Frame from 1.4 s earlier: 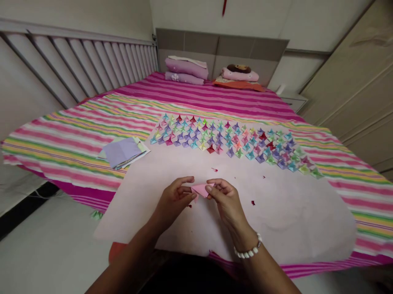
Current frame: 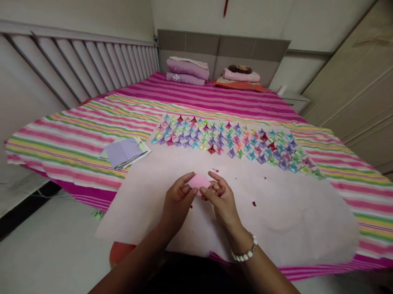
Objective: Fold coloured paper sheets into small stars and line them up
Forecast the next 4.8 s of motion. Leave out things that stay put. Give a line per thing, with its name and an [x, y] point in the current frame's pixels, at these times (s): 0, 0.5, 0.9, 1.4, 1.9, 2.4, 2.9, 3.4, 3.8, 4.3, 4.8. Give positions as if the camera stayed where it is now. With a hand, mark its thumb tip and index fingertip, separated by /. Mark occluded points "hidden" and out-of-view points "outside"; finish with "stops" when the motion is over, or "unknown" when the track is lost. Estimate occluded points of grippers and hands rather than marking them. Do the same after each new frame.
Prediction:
pink origami paper star: [199, 181] [200, 182] [201, 184] [200, 188] [201, 189] [200, 192] [201, 194] [195, 187] [197, 194] [198, 195] [199, 190]
left hand: [199, 189]/[194, 174] [199, 190]/[194, 172] [198, 191]/[198, 183] [200, 192]/[198, 185] [199, 191]/[200, 192] [199, 193]/[203, 197] [199, 190]/[188, 199] [194, 184]/[198, 185] [193, 189]/[189, 189] [195, 189]/[191, 189] [202, 192]/[199, 186]
right hand: [201, 188]/[207, 173] [200, 191]/[205, 177] [200, 192]/[205, 174] [201, 193]/[202, 186] [201, 191]/[202, 189] [201, 188]/[200, 194] [205, 187]/[207, 192] [203, 187]/[202, 188] [199, 190]/[201, 194] [201, 190]/[201, 192] [199, 194]/[196, 187]

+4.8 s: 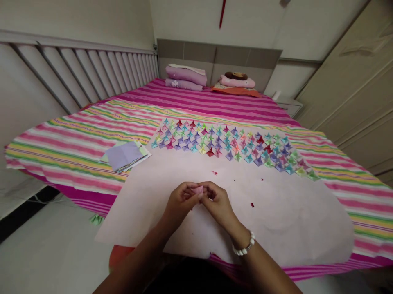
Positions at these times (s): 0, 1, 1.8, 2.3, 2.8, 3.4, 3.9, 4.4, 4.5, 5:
left hand: [202, 193]/[199, 188] [196, 191]/[197, 186] [197, 197]/[206, 189] [200, 193]/[202, 193] [200, 190]/[200, 190] [201, 187]/[196, 181] [205, 191]/[199, 197] [204, 190]/[200, 199] [202, 188]/[201, 196] [195, 185]/[189, 199]
right hand: [199, 195]/[196, 189] [203, 191]/[196, 190] [203, 190]/[202, 187] [204, 186]/[201, 187] [196, 198]/[200, 197] [197, 194]/[199, 204] [194, 199]/[197, 205] stops

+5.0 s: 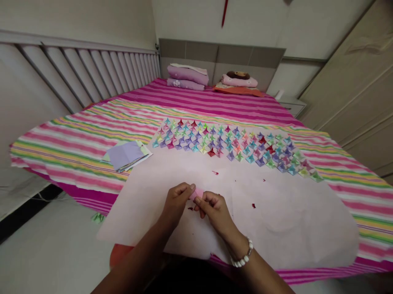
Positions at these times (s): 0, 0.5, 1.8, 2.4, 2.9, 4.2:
left hand: [195, 185]/[190, 200] [197, 189]/[194, 197] [199, 195]/[195, 198] [195, 193]/[198, 196] [200, 195]/[195, 182] [198, 192]/[194, 201]
right hand: [194, 197]/[197, 208] [198, 193]/[198, 202] [199, 197]/[199, 194] [201, 197]/[201, 195] [199, 196]/[200, 187] [200, 190]/[199, 197]

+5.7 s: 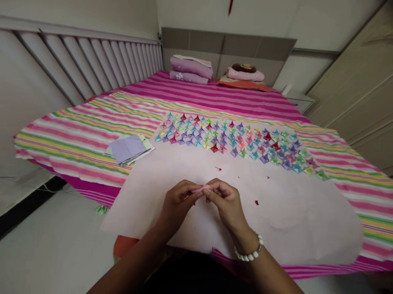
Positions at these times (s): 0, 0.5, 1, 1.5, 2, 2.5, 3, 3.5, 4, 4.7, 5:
pink origami paper star: [202, 189] [199, 191] [201, 191] [200, 200] [201, 210] [210, 202] [214, 194] [210, 184] [209, 172] [208, 175] [207, 174]
left hand: [202, 193]/[205, 190] [201, 191]/[203, 194] [201, 188]/[200, 193] [203, 195]/[200, 202] [201, 202]/[192, 212] [210, 196]/[206, 205] [216, 188]/[209, 197] [206, 178]/[204, 185] [207, 174]/[209, 172] [206, 174]/[207, 174] [203, 173]/[203, 173]
right hand: [204, 190]/[204, 190] [202, 192]/[204, 193] [204, 188]/[205, 191] [201, 195]/[203, 202] [205, 203]/[207, 212] [218, 200]/[214, 200] [223, 193]/[220, 188] [215, 183]/[215, 183] [212, 172]/[210, 173] [212, 174]/[210, 176] [214, 176]/[212, 177]

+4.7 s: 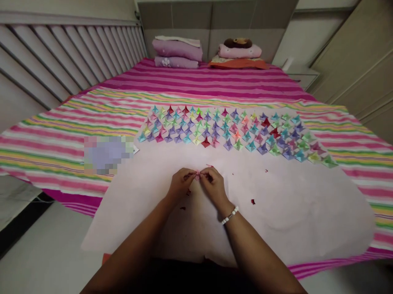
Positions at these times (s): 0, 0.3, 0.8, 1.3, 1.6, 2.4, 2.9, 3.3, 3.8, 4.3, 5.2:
pink origami paper star: [197, 175] [196, 175] [198, 175] [197, 176] [197, 176] [195, 178] [207, 179] [307, 162] [349, 172] [353, 173] hidden
left hand: [195, 175]/[197, 174] [192, 174]/[193, 173] [191, 176]/[197, 173] [189, 180]/[196, 173] [188, 178]/[196, 175] [185, 177]/[190, 179] [193, 175]/[196, 167] [184, 174]/[179, 163] [184, 175]/[180, 164] [184, 175]/[180, 163] [120, 158]/[116, 151]
right hand: [202, 174]/[200, 177] [204, 176]/[201, 177] [204, 176]/[201, 178] [203, 175]/[204, 180] [202, 175]/[202, 179] [202, 181]/[195, 178] [208, 181]/[205, 183] [303, 167]/[297, 165] [346, 176]/[339, 174] [345, 170]/[347, 170] [216, 189]/[216, 185]

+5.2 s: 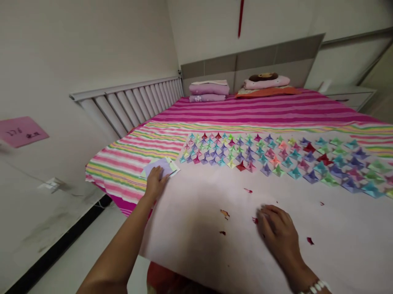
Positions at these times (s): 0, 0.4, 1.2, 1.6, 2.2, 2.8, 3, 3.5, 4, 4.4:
lavender paper sheet: [157, 168] [158, 168] [145, 166] [196, 188] [238, 221] [244, 208] [230, 219] [225, 220] [225, 221] [226, 217]
left hand: [168, 175]/[164, 169] [166, 175]/[161, 169] [144, 164]/[142, 166] [181, 182]/[187, 172] [217, 203]/[213, 207] [228, 220]/[228, 212] [229, 213]/[228, 201] [232, 217]/[232, 210] [230, 219]/[231, 211] [235, 229]/[238, 216]
right hand: [261, 216]/[260, 211] [261, 215]/[260, 212] [261, 214]/[259, 211] [255, 209]/[253, 198] [253, 217]/[254, 221] [254, 218]/[252, 210] [244, 231]/[247, 224] [254, 225]/[254, 203] [245, 240]/[235, 230] [239, 230]/[241, 235]

